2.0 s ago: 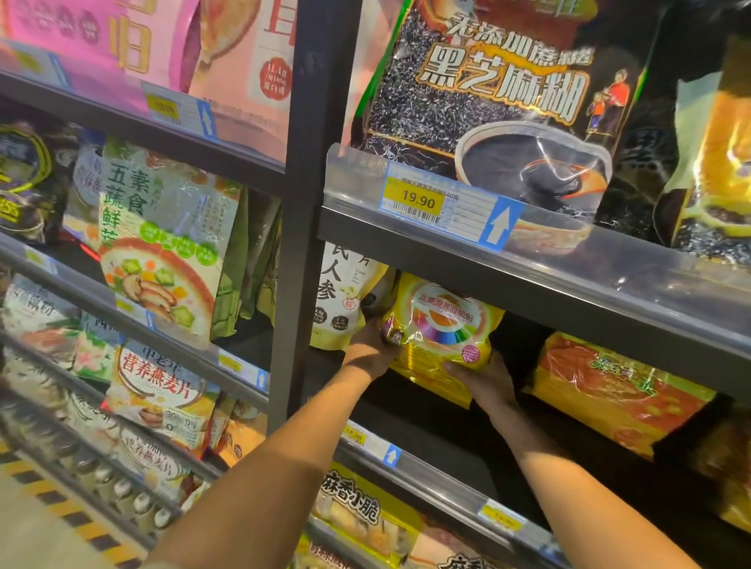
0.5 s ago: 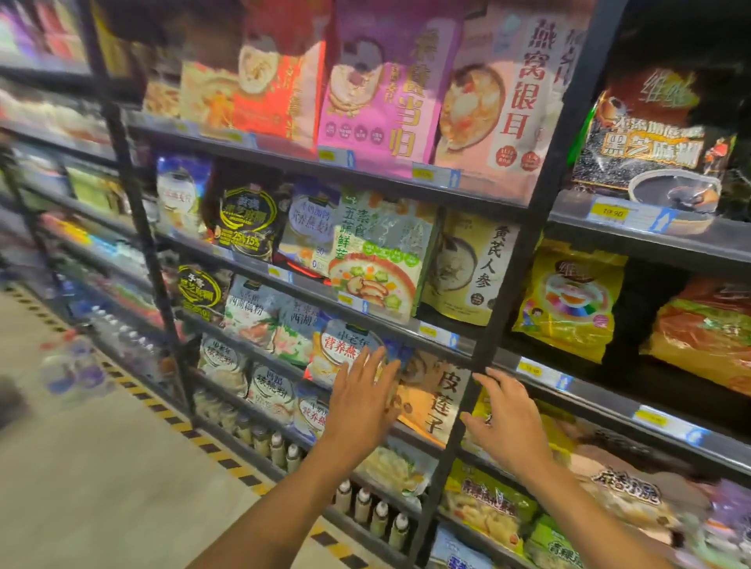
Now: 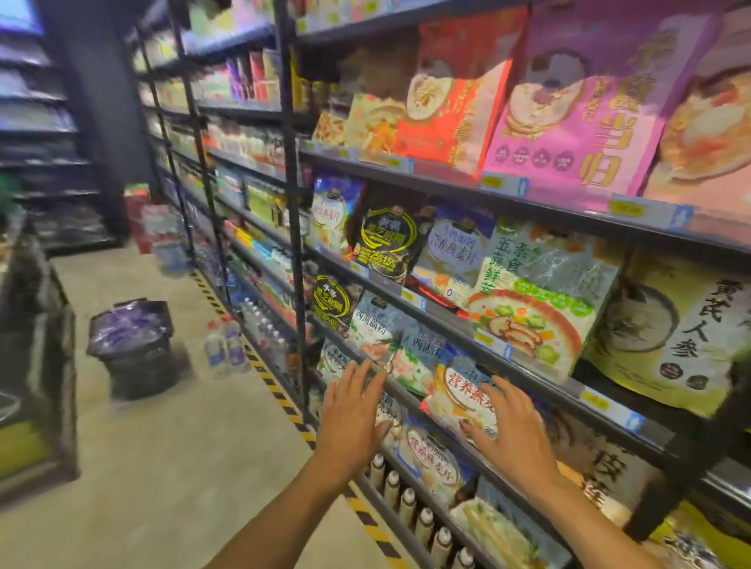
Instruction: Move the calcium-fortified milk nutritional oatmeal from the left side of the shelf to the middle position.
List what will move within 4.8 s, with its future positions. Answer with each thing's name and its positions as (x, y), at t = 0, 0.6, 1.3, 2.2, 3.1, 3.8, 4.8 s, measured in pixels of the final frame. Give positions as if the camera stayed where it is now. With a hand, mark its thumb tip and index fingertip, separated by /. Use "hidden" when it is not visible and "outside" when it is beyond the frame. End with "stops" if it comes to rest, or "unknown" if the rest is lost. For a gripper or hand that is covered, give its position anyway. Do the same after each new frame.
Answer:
blue calcium milk oatmeal bag: (333, 215) (333, 215) (333, 215) (336, 214) (338, 213) (333, 236) (349, 304)
left hand: (394, 415)/(383, 365) (338, 301)/(326, 270) (315, 228)/(308, 215) (320, 204)/(316, 212) (322, 197)/(326, 208) (313, 231)/(318, 235) (318, 304)/(336, 296)
right hand: (468, 424)/(481, 385) (380, 301)/(391, 279) (345, 254)/(362, 240) (332, 241)/(347, 234) (342, 233)/(351, 224) (337, 259)/(348, 254) (345, 332)/(377, 337)

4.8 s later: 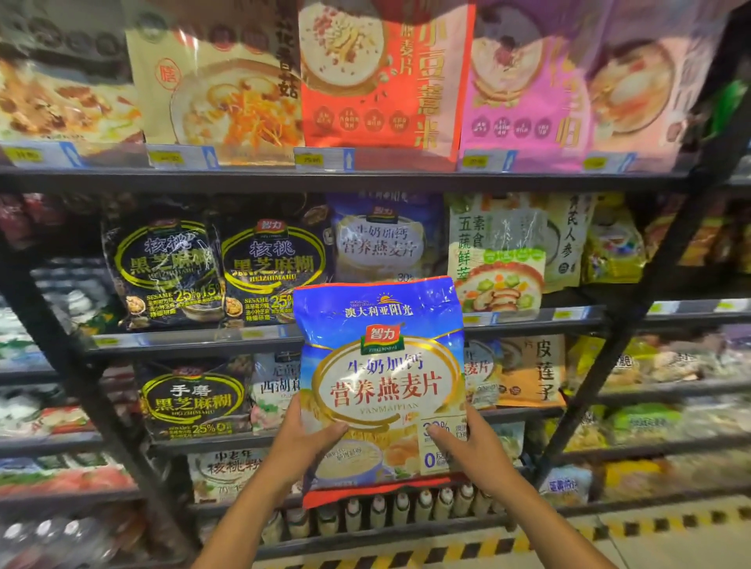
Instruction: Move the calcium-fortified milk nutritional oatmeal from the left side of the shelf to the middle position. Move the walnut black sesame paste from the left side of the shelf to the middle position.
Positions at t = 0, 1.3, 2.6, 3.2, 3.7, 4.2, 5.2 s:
blue calcium milk oatmeal bag: (381, 387) (392, 253) (397, 265) stops
black walnut sesame paste bag: (273, 267) (273, 267) (273, 267) (273, 267) (273, 267) (268, 265) (259, 262)
left hand: (350, 425)/(322, 390) (362, 261)/(346, 272) (359, 308)/(326, 280) (307, 372)/(267, 330) (256, 328)/(219, 292) (247, 298)/(222, 300) (230, 287)/(217, 289)
right hand: (426, 425)/(441, 397) (419, 263)/(434, 262) (424, 319)/(448, 294) (382, 370)/(404, 332) (323, 345)/(346, 311) (293, 304)/(324, 281) (294, 285)/(314, 266)

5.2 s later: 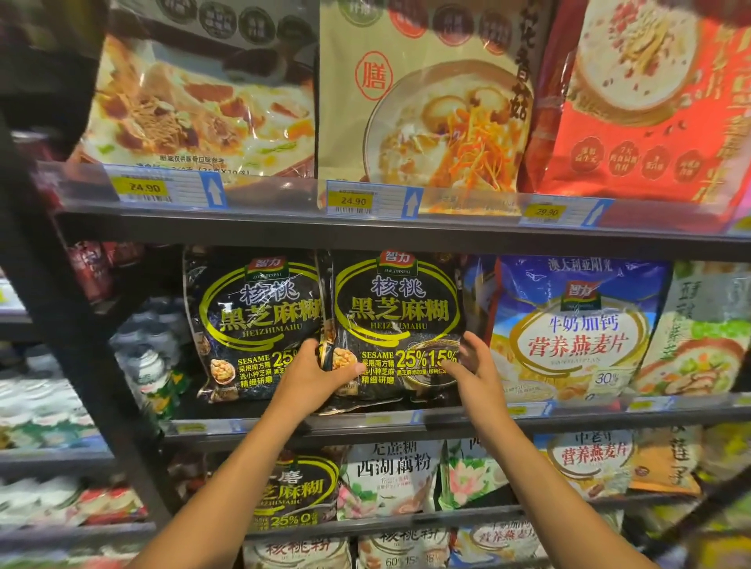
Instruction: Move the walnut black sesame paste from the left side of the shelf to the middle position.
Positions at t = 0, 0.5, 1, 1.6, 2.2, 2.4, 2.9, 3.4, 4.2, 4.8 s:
black walnut sesame paste bag: (395, 325) (393, 326) (399, 354) (428, 451) (326, 435) (291, 391) (264, 326) (264, 321) (262, 334) (254, 333)
left hand: (366, 363)/(333, 355) (354, 351)/(329, 338) (345, 402)/(318, 365) (367, 540)/(325, 477) (255, 526)/(217, 481) (226, 468)/(197, 434) (211, 373)/(184, 346) (211, 365)/(193, 335) (231, 373)/(181, 340) (225, 379)/(185, 347)
right hand: (445, 360)/(463, 332) (456, 365)/(467, 340) (461, 376)/(466, 366) (477, 460)/(455, 426) (373, 452)/(375, 418) (332, 408)/(339, 376) (295, 331)/(326, 339) (301, 338)/(319, 360) (293, 384)/(322, 352) (281, 381)/(322, 356)

